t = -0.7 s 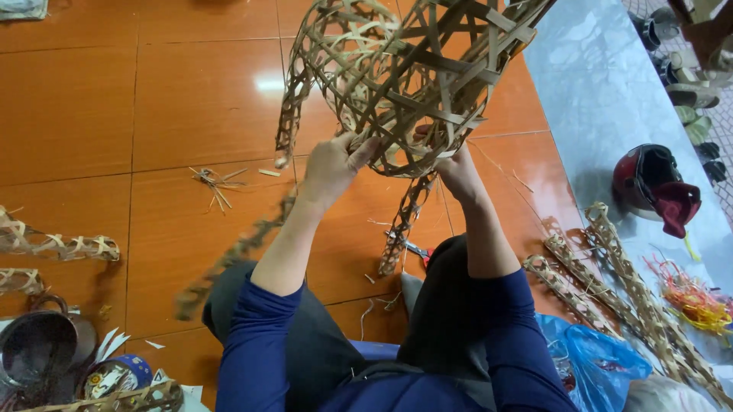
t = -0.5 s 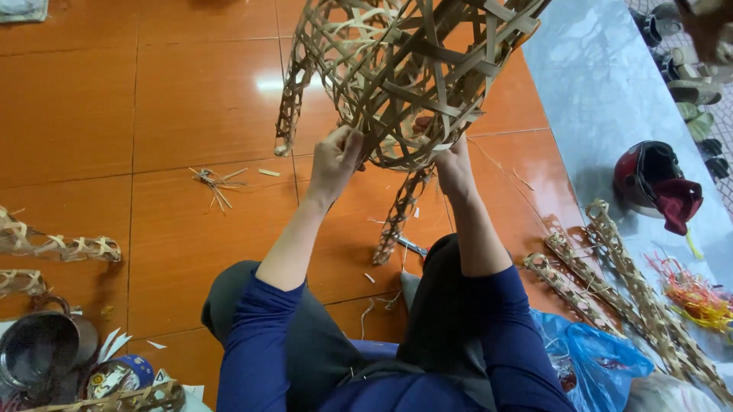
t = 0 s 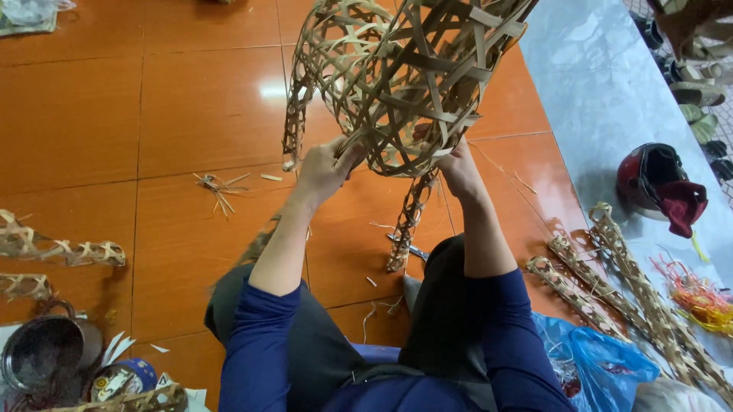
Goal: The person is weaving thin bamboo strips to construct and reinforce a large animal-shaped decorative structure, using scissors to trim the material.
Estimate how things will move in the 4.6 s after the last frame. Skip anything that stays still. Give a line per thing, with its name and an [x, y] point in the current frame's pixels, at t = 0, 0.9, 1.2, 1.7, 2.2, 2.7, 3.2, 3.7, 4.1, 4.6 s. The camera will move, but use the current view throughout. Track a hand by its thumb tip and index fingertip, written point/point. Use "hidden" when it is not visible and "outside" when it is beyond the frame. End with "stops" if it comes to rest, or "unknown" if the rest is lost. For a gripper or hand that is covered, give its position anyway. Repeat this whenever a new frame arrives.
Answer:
large woven bamboo animal frame: [403, 82] [407, 73] [403, 77] [356, 86] [361, 123] [379, 115] [386, 87] [361, 125] [367, 133] [355, 119]
woven bamboo leg tube: [263, 238] [329, 231] [305, 219] [311, 218] [314, 176] [320, 189] [316, 192] [313, 193] [319, 184] [305, 174]
left hand: [364, 143]/[354, 168] [355, 139]/[358, 169] [360, 147]/[357, 174] [312, 124]/[328, 160] [308, 120]/[321, 144] [335, 136]/[343, 128] [354, 125]/[356, 143] [317, 125]/[328, 142] [318, 120]/[325, 142] [305, 114]/[315, 140]
right hand: [421, 149]/[432, 114] [423, 132]/[446, 103] [431, 135]/[444, 102] [395, 132]/[399, 94] [390, 123]/[399, 80] [413, 115]/[416, 73] [415, 122]/[411, 79] [392, 126]/[392, 92] [401, 128]/[398, 120] [412, 137]/[407, 108]

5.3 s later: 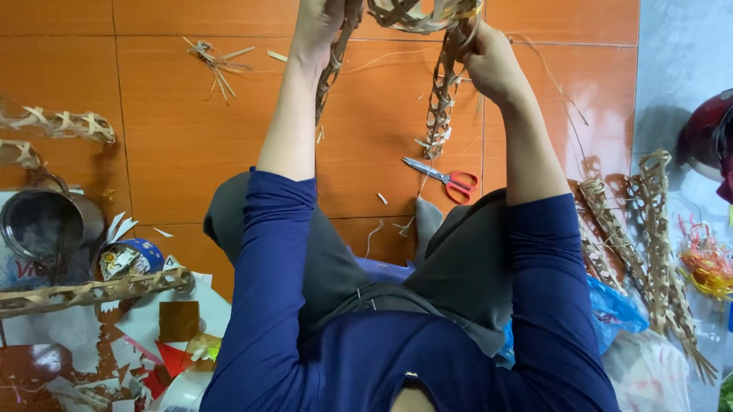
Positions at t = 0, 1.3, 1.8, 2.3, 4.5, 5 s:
large woven bamboo animal frame: [418, 14] outside outside outside outside [408, 3]
woven bamboo leg tube: [332, 66] [322, 63] [322, 64] [323, 54] [328, 66] [334, 72]
left hand: outside/[354, 13] outside outside outside outside outside

